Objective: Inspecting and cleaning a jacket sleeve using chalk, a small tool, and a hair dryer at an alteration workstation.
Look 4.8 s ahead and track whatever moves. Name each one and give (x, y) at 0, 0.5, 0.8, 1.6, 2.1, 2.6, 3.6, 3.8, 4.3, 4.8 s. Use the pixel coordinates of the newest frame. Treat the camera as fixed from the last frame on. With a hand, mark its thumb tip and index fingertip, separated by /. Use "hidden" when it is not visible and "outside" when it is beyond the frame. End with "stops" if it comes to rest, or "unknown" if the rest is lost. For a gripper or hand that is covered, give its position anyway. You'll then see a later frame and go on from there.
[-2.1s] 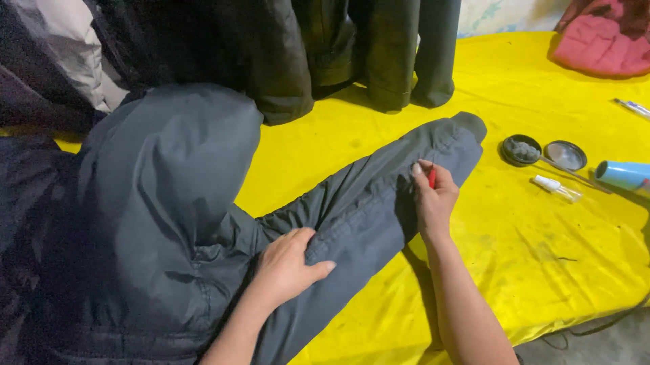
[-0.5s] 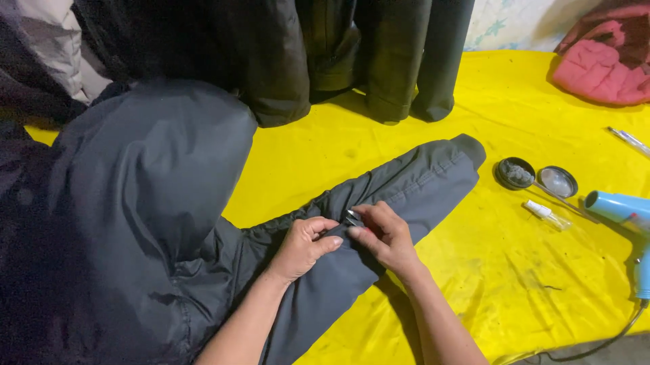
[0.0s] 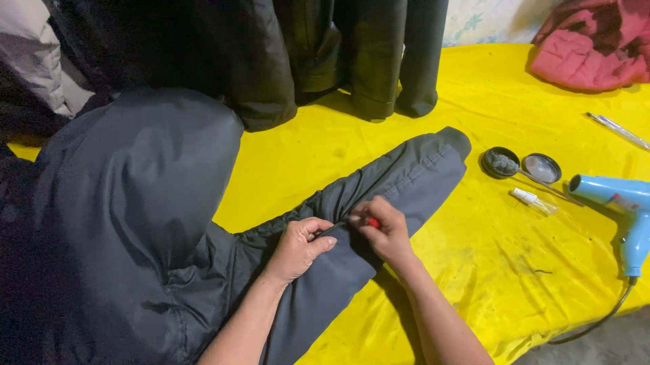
red thread snips: (370, 221) (429, 186) (412, 192) (360, 210) (372, 219) (428, 196) (369, 219) (389, 210) (399, 190) (363, 186)
left hand: (335, 242)/(337, 230) (353, 243)/(340, 222) (364, 231)/(355, 215) (361, 226)/(355, 222) (360, 226)/(356, 220) (358, 227)/(355, 222) (328, 197)/(322, 203) (319, 189)/(316, 200) (299, 192)/(295, 201) (276, 206)/(264, 226)
right hand: (356, 223)/(362, 224) (412, 180)/(409, 178) (407, 181)/(402, 175) (361, 218)/(358, 204) (359, 215)/(356, 211) (413, 186)/(411, 183) (367, 222)/(372, 217) (377, 210)/(368, 193) (378, 179)/(375, 163) (346, 171)/(341, 160)

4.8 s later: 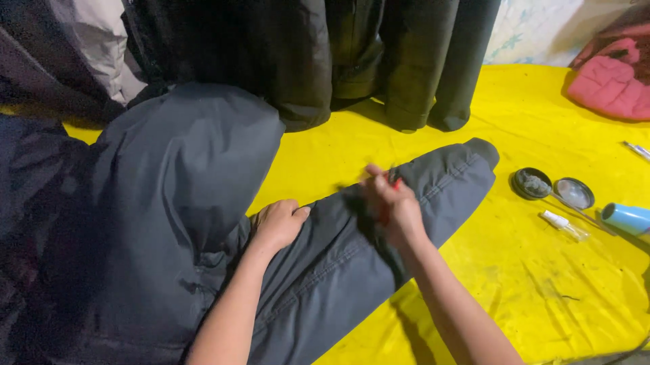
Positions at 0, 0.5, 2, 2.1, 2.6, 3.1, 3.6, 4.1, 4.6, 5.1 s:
red thread snips: (393, 193) (419, 207) (422, 204) (422, 204) (421, 205) (437, 217) (432, 218) (454, 200) (456, 197) (429, 205)
left hand: (307, 204)/(294, 223) (304, 202)/(294, 223) (408, 212)/(405, 209) (409, 212)/(407, 209) (409, 211)/(409, 209) (408, 211)/(407, 209) (408, 211)/(406, 208) (410, 216)/(409, 210) (428, 211)/(422, 203) (426, 212)/(420, 205)
right hand: (378, 177)/(373, 166) (398, 209)/(394, 192) (423, 219)/(422, 196) (421, 217)/(421, 197) (420, 213)/(420, 197) (419, 208)/(419, 196) (413, 207)/(413, 199) (438, 197)/(447, 178) (449, 201)/(453, 180) (432, 209)/(432, 197)

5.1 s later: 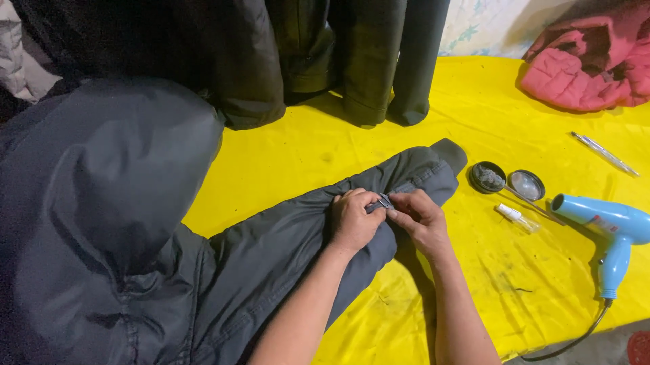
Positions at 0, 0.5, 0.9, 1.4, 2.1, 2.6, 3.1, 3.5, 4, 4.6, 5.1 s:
dark grey hooded jacket: (143, 276) (142, 278) (142, 280) (142, 278) (141, 278) (123, 281) (126, 277) (126, 284) (132, 280) (119, 292) (113, 296)
red thread snips: (388, 205) (399, 206) (408, 207) (455, 196) (433, 197) (454, 172) (377, 180) (371, 197) (322, 270) (455, 228) (473, 251)
left hand: (385, 212)/(380, 205) (385, 213)/(380, 207) (382, 216)/(381, 209) (387, 218)/(382, 204) (313, 214)/(291, 195) (260, 205)/(253, 209) (263, 208)/(235, 201) (241, 228)/(228, 215) (244, 225)/(225, 227) (262, 316)/(256, 269) (270, 327)/(255, 269)
right hand: (391, 210)/(391, 196) (405, 199)/(404, 187) (398, 204)/(393, 198) (442, 191)/(445, 178) (426, 191)/(428, 171) (447, 180)/(445, 167) (362, 182)/(366, 168) (358, 200)/(358, 188) (324, 265)/(315, 242) (459, 227)/(462, 218) (308, 265)/(300, 228)

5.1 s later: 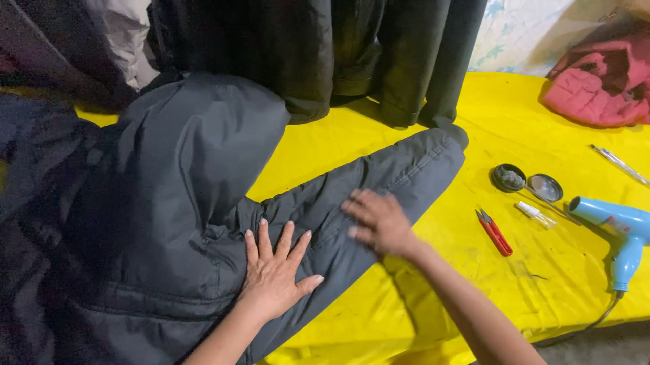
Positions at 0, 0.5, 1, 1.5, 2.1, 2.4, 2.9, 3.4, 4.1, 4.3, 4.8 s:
stick with grey cloth dauber tip: (537, 197) (537, 197) (537, 197) (514, 181) (469, 187) (410, 256) (408, 235) (403, 222) (362, 219) (370, 199) (345, 193)
left hand: (321, 278)/(308, 232) (323, 277)/(312, 231) (317, 363)/(321, 286) (303, 331)/(312, 294) (274, 329)/(301, 294) (275, 329)/(310, 297) stops
right hand: (351, 234)/(345, 204) (365, 192)/(370, 173) (429, 210)/(425, 195) (524, 202)/(514, 174) (479, 197)/(455, 171) (407, 258)/(374, 238) (390, 231)/(376, 210) (385, 213)/(374, 198) (353, 210)/(330, 192) (362, 185)/(343, 174) (350, 186)/(326, 169)

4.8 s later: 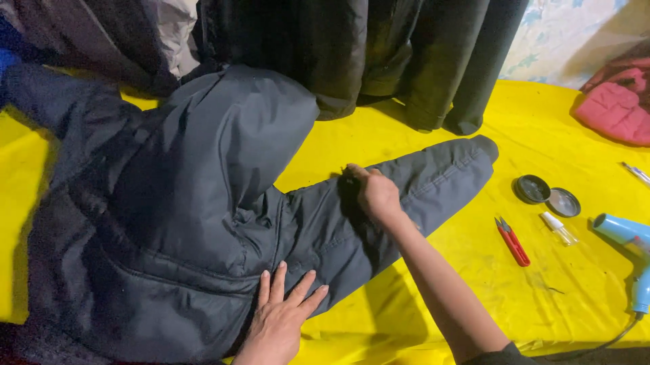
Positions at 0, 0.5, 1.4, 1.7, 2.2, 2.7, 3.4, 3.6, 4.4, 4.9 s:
dark grey hooded jacket: (245, 214) (245, 214) (244, 215) (245, 216) (242, 215) (211, 226) stops
stick with grey cloth dauber tip: (368, 191) (390, 194) (407, 220) (421, 192) (446, 184) (446, 193) (435, 219) (441, 247) (424, 226) (426, 195)
left hand: (289, 314)/(328, 289) (312, 312)/(322, 274) (320, 212)/(298, 196) (320, 214)/(298, 206) (315, 197)/(297, 198) (278, 220)/(273, 204) (375, 257)/(364, 216) (374, 258)/(363, 215) (376, 259)/(363, 215) (379, 245)/(363, 220)
right hand: (372, 185)/(350, 167) (385, 190)/(374, 168) (391, 216)/(383, 199) (414, 182)/(405, 164) (449, 176)/(448, 149) (447, 189)/(443, 161) (431, 211)/(425, 194) (423, 245)/(407, 224) (407, 220)/(393, 205) (421, 183)/(422, 169)

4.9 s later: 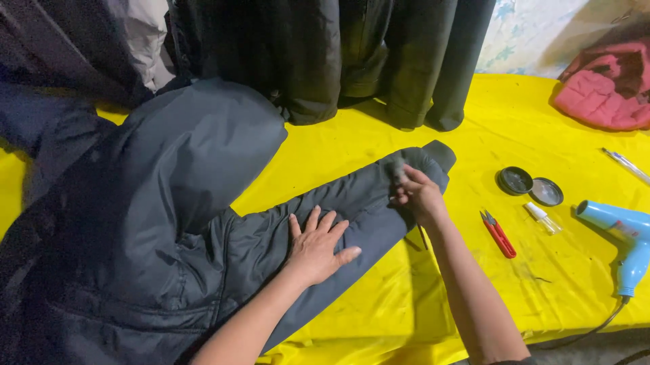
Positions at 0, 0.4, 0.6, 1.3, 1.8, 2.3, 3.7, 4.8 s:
stick with grey cloth dauber tip: (408, 193) (427, 188) (431, 189) (547, 183) (541, 196) stops
light blue hair dryer: (625, 229) (625, 229) (625, 229) (625, 229) (640, 229) (640, 234) (542, 179) (465, 217)
left hand: (360, 247)/(344, 222) (355, 233)/(335, 195) (342, 221)/(332, 195) (344, 222)/(334, 196) (345, 224)/(335, 193) (343, 223)/(333, 193) (380, 274)/(381, 235) (321, 298)/(337, 274)
right hand: (401, 181)/(403, 167) (422, 175)/(422, 166) (418, 175)/(420, 163) (520, 199)/(522, 182) (611, 246)/outside (613, 259)/(635, 278) (528, 226)/(560, 209) (463, 259)/(492, 235)

